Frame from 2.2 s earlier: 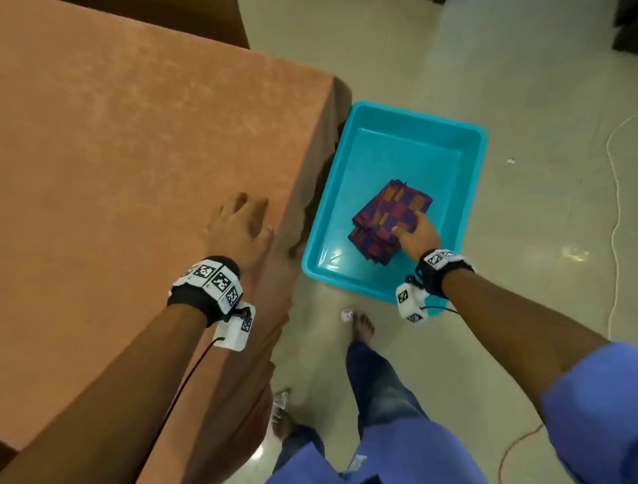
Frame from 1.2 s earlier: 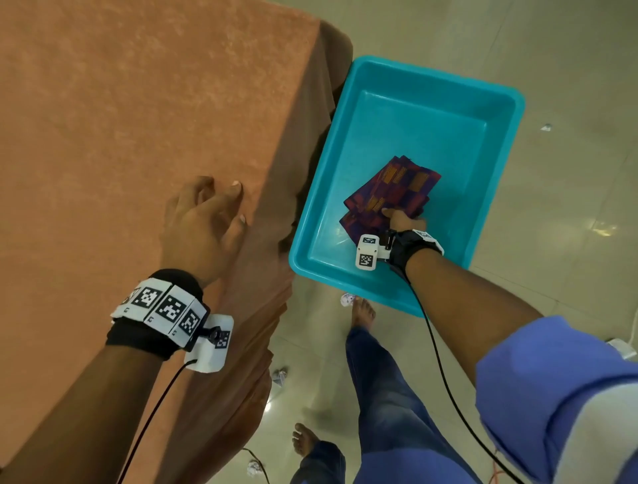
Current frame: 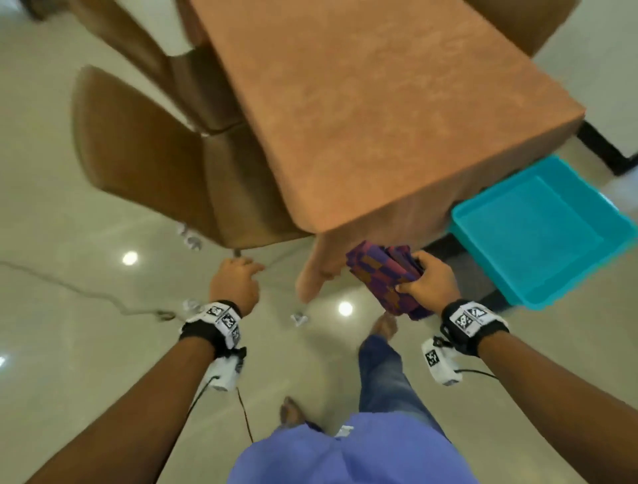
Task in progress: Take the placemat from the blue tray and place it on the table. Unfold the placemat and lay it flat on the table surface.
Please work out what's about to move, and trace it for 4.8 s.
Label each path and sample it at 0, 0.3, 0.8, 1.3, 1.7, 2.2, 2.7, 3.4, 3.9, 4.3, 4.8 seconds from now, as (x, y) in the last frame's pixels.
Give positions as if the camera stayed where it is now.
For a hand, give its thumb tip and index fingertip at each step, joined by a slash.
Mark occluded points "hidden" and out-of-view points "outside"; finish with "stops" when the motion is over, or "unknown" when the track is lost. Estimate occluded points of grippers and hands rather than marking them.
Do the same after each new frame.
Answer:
stack of folded checkered placemats: (387, 276) (242, 305) (192, 177) (188, 123) (181, 91) (222, 27) outside (368, 17) stops
left hand: (251, 287)/(262, 273) (124, 385)/(131, 373) (63, 206)/(73, 195) (74, 121)/(88, 124) (66, 85)/(82, 97) (134, 10)/(147, 18) (228, 1)/outside (244, 3)/outside (245, 4)/outside outside outside
right hand: (397, 290)/(402, 267) (245, 313)/(245, 293) (183, 178)/(185, 158) (175, 116)/(186, 104) (155, 78)/(170, 73) (190, 5)/outside outside outside/(360, 1) outside outside outside

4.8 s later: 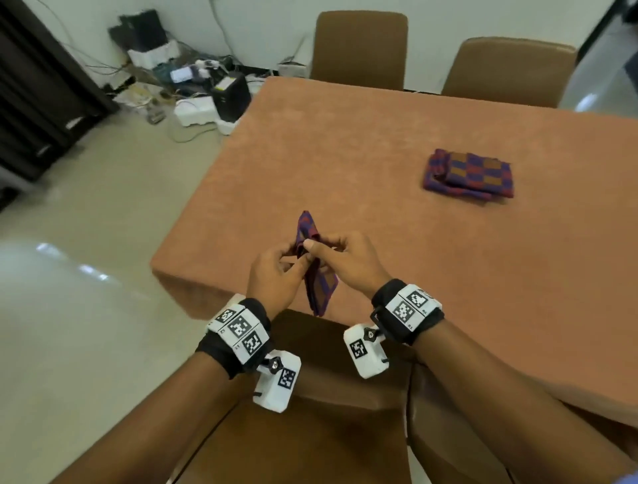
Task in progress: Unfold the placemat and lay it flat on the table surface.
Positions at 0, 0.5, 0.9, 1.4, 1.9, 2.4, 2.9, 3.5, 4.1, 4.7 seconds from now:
purple checkered placemat: (314, 263) (188, 320) outside outside outside outside (76, 131) (214, 188) (231, 201) (273, 207)
left hand: (314, 250)/(315, 242) (128, 349)/(136, 341) outside outside outside outside (28, 141)/(39, 135) (216, 222)/(235, 210) (221, 221)/(240, 199) (232, 209)/(247, 191)
right hand: (309, 243)/(303, 248) (217, 267)/(211, 268) outside outside outside (4, 206)/(2, 205) (122, 110)/(124, 114) (266, 160)/(263, 159) (265, 203)/(270, 198) (323, 205)/(324, 189)

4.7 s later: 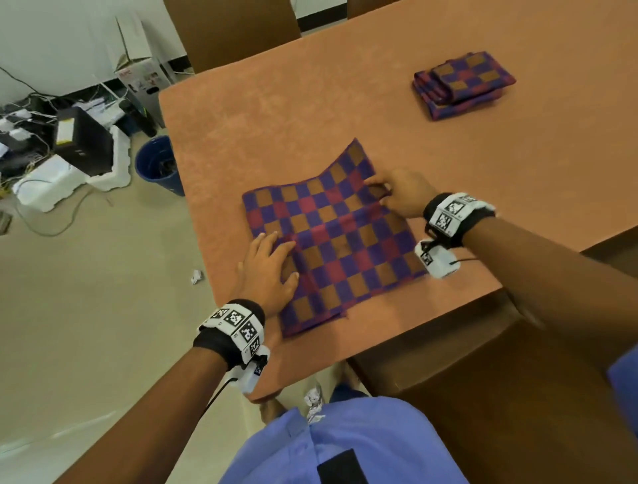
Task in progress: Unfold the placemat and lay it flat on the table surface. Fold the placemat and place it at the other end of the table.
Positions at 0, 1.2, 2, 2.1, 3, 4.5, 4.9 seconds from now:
purple checkered placemat: (334, 240) (373, 218) (356, 243) (355, 246) (360, 252) (361, 233) (361, 233)
purple checkered placemat: hidden hidden hidden hidden hidden (426, 94) (268, 168)
left hand: (295, 274)/(289, 243) (310, 292)/(310, 290) (271, 217)/(277, 198) (277, 202)/(278, 178) (293, 214)/(299, 191) (359, 203)/(352, 168) (266, 177)/(273, 175)
right hand: (385, 202)/(368, 185) (391, 285)/(373, 265) (333, 204)/(327, 188) (326, 191)/(322, 174) (329, 187)/(329, 165) (440, 69)/(435, 65) (280, 156)/(273, 148)

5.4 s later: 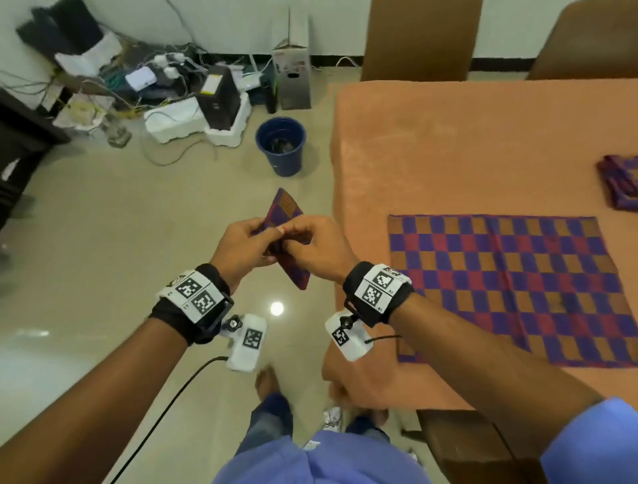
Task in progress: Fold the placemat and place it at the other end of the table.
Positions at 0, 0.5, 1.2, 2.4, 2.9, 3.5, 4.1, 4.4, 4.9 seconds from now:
purple checkered placemat: (286, 237) (148, 262) (121, 234) (236, 104) (249, 84) (359, 42) (385, 105) (386, 97) (391, 74)
left hand: (276, 230)/(286, 228) (134, 253)/(142, 243) (110, 217)/(126, 225) (238, 100)/(234, 93) (240, 78)/(246, 69) (324, 26)/(336, 28) (349, 109)/(353, 110) (370, 62)/(374, 63) (379, 14)/(387, 18)
right hand: (285, 243)/(272, 234) (164, 256)/(160, 251) (115, 222)/(127, 216) (244, 101)/(243, 99) (257, 86)/(257, 77) (389, 27)/(380, 25) (397, 130)/(394, 128) (399, 109)/(408, 103) (441, 65)/(431, 65)

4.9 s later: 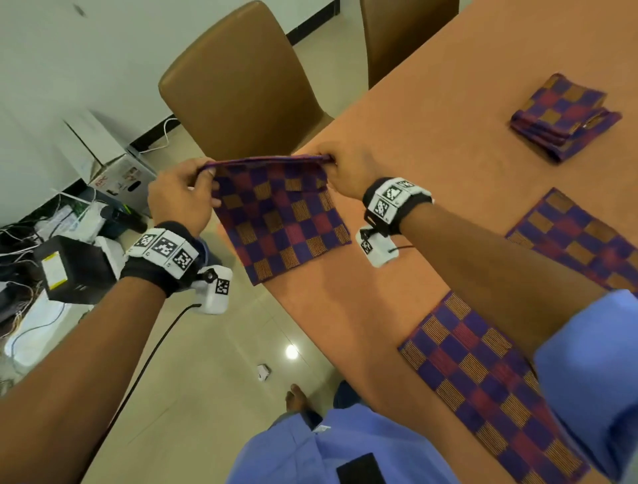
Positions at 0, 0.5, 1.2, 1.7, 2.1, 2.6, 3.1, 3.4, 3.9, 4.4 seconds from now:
purple checkered placemat: (278, 214) (238, 174) (288, 236) (309, 248) (325, 248) (381, 188) (381, 188) (381, 185) (370, 204) (360, 209)
left hand: (208, 168)/(221, 164) (216, 245)/(223, 229) (305, 309)/(304, 317) (308, 294)/(310, 295) (324, 209)/(326, 196) (326, 176)/(319, 154) (301, 182)/(307, 160) (289, 177)/(309, 157) (274, 207)/(291, 184) (265, 220)/(271, 194)
right hand: (321, 164)/(311, 173) (319, 170)/(293, 164) (365, 246)/(360, 250) (368, 256)/(366, 228) (378, 214)/(361, 207) (455, 156)/(460, 145) (393, 252)/(399, 252) (384, 274)/(380, 249) (363, 282)/(380, 254) (353, 288)/(369, 257)

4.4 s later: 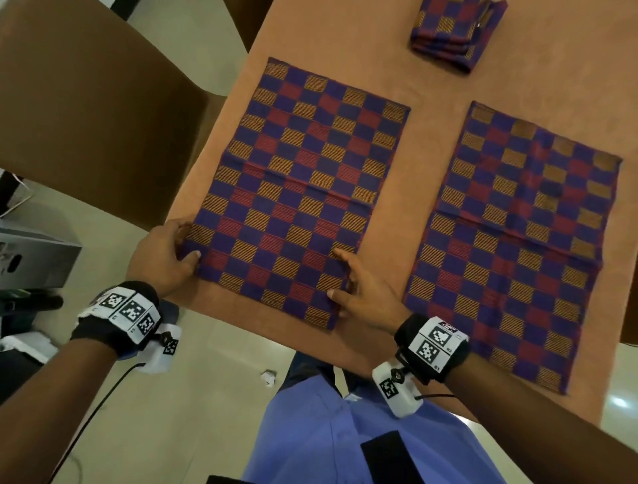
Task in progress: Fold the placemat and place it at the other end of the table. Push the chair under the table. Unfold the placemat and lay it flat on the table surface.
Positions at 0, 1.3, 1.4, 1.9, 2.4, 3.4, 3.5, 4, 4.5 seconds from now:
purple checkered placemat: (297, 191) (240, 231) stops
left hand: (199, 255)/(192, 222) (580, 372)/(575, 363) outside outside outside outside outside outside outside
right hand: (331, 287)/(333, 248) outside outside outside outside outside outside outside outside

